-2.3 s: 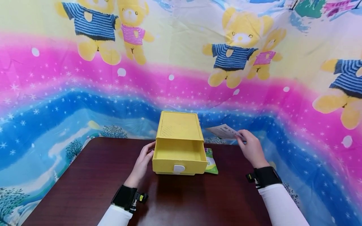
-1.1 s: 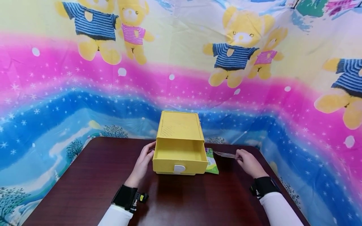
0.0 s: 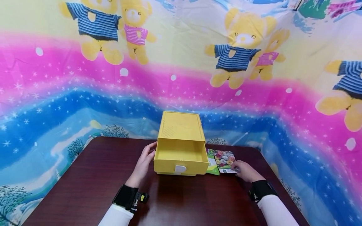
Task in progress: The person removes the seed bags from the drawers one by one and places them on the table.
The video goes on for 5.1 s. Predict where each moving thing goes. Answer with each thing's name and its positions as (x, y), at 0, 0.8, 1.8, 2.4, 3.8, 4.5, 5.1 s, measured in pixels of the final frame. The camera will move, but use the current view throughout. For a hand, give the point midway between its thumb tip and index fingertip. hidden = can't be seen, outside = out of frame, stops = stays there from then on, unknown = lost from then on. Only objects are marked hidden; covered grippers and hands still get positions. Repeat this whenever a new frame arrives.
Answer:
yellow drawer with white handle: (181, 159) (181, 159) (181, 159) (181, 159) (181, 159) (182, 155) (182, 151)
left hand: (157, 146) (157, 147) (156, 147) (155, 149) (159, 153) (159, 150) (156, 149)
right hand: (234, 173) (234, 175) (229, 165) (209, 151) (201, 154) (202, 151) (203, 147)

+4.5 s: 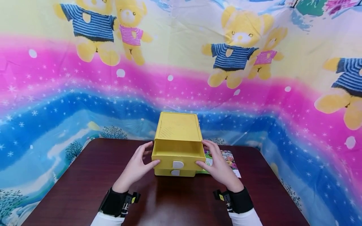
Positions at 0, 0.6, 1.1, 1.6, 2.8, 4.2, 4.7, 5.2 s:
yellow drawer with white handle: (179, 156) (179, 152) (179, 150) (178, 149) stops
yellow drawer with white handle: (176, 172) (176, 172) (176, 172) (176, 172) (176, 172) (174, 159) stops
right hand: (199, 152) (201, 148) (201, 148) (200, 147) (199, 147) (177, 163) (176, 165) (176, 167)

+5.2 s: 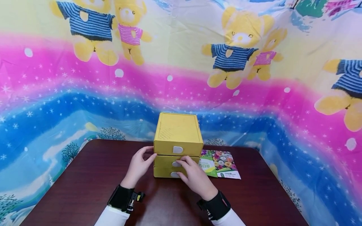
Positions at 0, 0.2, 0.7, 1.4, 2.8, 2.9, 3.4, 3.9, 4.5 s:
yellow drawer with white handle: (176, 163) (177, 163) (177, 167) (177, 169) (176, 176) stops
right hand: (176, 168) (176, 170) (176, 174) (176, 180) (178, 192) (178, 193) (178, 194) (178, 194) (182, 178)

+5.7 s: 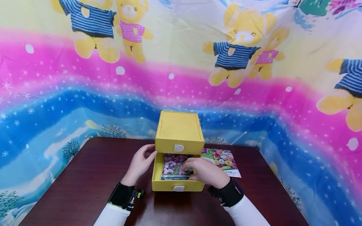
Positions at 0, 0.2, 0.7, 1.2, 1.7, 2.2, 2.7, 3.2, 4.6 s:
purple flower seed bag: (175, 166) (175, 166) (175, 166) (175, 167) (176, 166) (178, 163) (181, 162) (190, 159) (243, 148)
right hand: (185, 177) (184, 177) (179, 178) (180, 178) (182, 171) (186, 167) (190, 163) (204, 156) (254, 145)

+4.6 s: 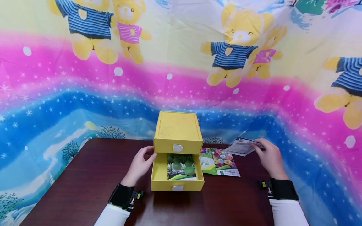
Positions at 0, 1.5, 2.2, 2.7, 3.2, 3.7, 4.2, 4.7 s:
purple flower seed bag: (241, 147) (248, 160) (245, 163) stops
right hand: (253, 144) (259, 164) (254, 172) (257, 175) (255, 176) (249, 168) (237, 147) (217, 146)

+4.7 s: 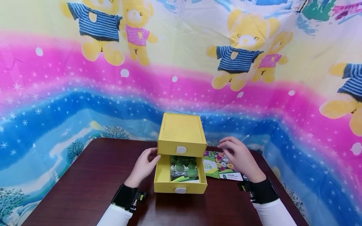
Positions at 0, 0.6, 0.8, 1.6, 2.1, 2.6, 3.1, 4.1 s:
right hand: (220, 149) (196, 167) (191, 175) (190, 180) stops

